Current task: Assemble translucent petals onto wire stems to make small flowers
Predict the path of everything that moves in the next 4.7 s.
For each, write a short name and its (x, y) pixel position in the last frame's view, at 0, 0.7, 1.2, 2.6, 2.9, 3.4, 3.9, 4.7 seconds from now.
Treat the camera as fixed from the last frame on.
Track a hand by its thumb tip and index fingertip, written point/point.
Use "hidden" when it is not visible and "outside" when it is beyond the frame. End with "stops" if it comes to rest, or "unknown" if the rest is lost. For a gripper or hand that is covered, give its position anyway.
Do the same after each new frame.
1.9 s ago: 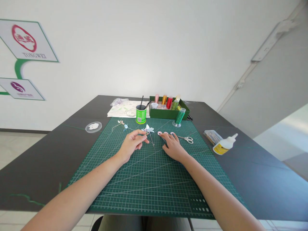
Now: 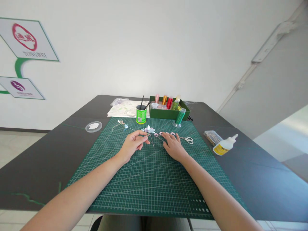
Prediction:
pale blue flower on a long stem: (150, 130) (153, 136) (153, 135) (155, 138) (154, 138) (154, 138) (156, 146) (162, 160)
left hand: (149, 137)/(148, 137) (151, 140)/(150, 140) (152, 140)/(151, 140) (153, 143)/(152, 143) (152, 143)/(151, 144) (151, 143)/(150, 142) (151, 150)/(152, 153) (154, 161)/(156, 164)
right hand: (165, 142)/(160, 133) (168, 140)/(162, 132) (166, 143)/(162, 131) (153, 147)/(149, 144) (152, 146)/(150, 146) (155, 148)/(151, 152) (157, 154)/(153, 158) (160, 143)/(154, 146)

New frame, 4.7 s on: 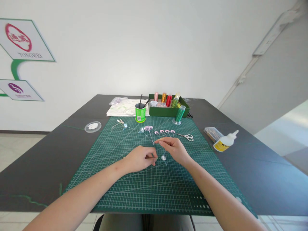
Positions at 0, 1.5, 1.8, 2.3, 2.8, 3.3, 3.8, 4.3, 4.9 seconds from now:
pale blue flower on a long stem: (163, 158) (158, 143) (157, 142) (155, 138) (155, 137) (159, 140) (161, 144) (167, 152) (166, 151)
left hand: (154, 160)/(157, 162) (153, 147)/(156, 145) (153, 146)/(154, 146) (152, 143)/(152, 143) (153, 143)/(152, 142) (156, 146)/(154, 146) (157, 149)/(155, 148) (161, 156)/(158, 157) (161, 154)/(156, 156)
right hand: (159, 142)/(154, 144) (156, 146)/(156, 151) (163, 136)/(165, 142) (157, 144)/(151, 145) (157, 142)/(156, 147) (156, 142)/(156, 146) (157, 142)/(156, 146) (161, 142)/(160, 147) (160, 143)/(160, 148)

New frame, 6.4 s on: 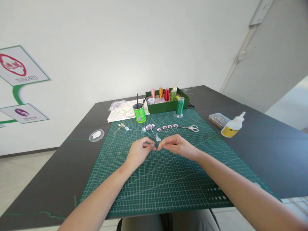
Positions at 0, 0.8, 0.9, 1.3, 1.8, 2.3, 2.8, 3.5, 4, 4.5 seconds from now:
pale blue flower on a long stem: (158, 139) (168, 153) (167, 152) (166, 147) (158, 135) (151, 130) (154, 133) (154, 133) (158, 141) (170, 156)
left hand: (154, 145)/(154, 146) (161, 156)/(162, 159) (161, 156)/(163, 158) (159, 151)/(161, 152) (154, 141)/(155, 139) (151, 137)/(150, 136) (153, 139)/(153, 138) (153, 139)/(153, 137) (156, 146)/(155, 148) (162, 159)/(164, 162)
right hand: (162, 146)/(158, 152) (164, 141)/(158, 142) (164, 140)/(159, 141) (165, 143)/(159, 143) (162, 142)/(158, 144) (170, 135)/(165, 135) (159, 141)/(153, 140) (159, 143)/(159, 146) (160, 145)/(158, 148) (163, 136)/(158, 139)

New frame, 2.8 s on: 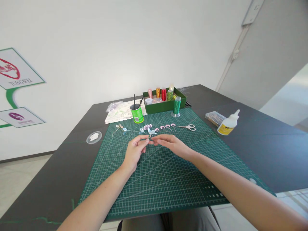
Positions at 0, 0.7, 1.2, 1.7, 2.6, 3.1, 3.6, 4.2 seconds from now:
pale blue flower on a long stem: (151, 133) (151, 133) (156, 140) (168, 156) (167, 152) (164, 148) (164, 147) (153, 133)
left hand: (150, 139)/(151, 138) (150, 139)/(151, 137) (153, 147)/(153, 148) (160, 159)/(162, 162) (159, 156)/(161, 159) (155, 148)/(157, 151) (156, 149)/(157, 150) (148, 139)/(150, 136)
right hand: (156, 141)/(150, 140) (157, 143)/(157, 146) (158, 145)/(156, 148) (160, 136)/(156, 139) (161, 135)/(157, 136) (160, 135)/(157, 138) (160, 137)/(156, 139) (159, 140)/(156, 142)

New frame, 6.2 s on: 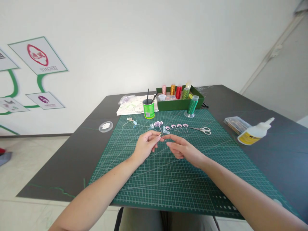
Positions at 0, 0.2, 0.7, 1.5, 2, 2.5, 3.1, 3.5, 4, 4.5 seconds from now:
pale blue flower on a long stem: (165, 131) (164, 131) (164, 131) (174, 148) (181, 159) (183, 156) (181, 149) (170, 135) (164, 130) (165, 132)
left hand: (162, 137)/(162, 136) (161, 137)/(161, 135) (160, 137)/(160, 135) (166, 150)/(168, 151) (172, 160)/(174, 161) (172, 157)/(175, 159) (171, 153)/(173, 155) (165, 142)/(167, 138) (164, 138)/(161, 135) (166, 140)/(163, 137)
right hand: (166, 143)/(161, 140) (165, 142)/(162, 142) (166, 141)/(164, 145) (171, 141)/(167, 146) (172, 136)/(167, 139) (173, 135)/(168, 137) (172, 135)/(168, 138) (170, 138)/(168, 142) (169, 140)/(167, 143) (178, 131)/(175, 128)

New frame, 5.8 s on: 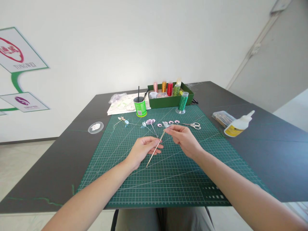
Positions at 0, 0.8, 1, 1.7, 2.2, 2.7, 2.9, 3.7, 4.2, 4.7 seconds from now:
pale blue flower on a long stem: (165, 129) (165, 128) (166, 127) (170, 124) (159, 135) (154, 128) (158, 130) (169, 149) (170, 150) (170, 146)
left hand: (161, 140)/(162, 143) (163, 146)/(162, 145) (162, 147)/(161, 146) (159, 141)/(157, 143) (162, 142)/(163, 146) (153, 135)/(156, 139) (154, 137)/(155, 139) (162, 152)/(161, 155) (163, 152)/(162, 155) (161, 149)/(162, 151)
right hand: (165, 129)/(166, 132) (166, 128)/(167, 132) (167, 127)/(167, 131) (169, 125)/(170, 128) (159, 137)/(162, 141) (159, 139)/(158, 142) (160, 141)/(158, 145) (162, 133)/(159, 134) stops

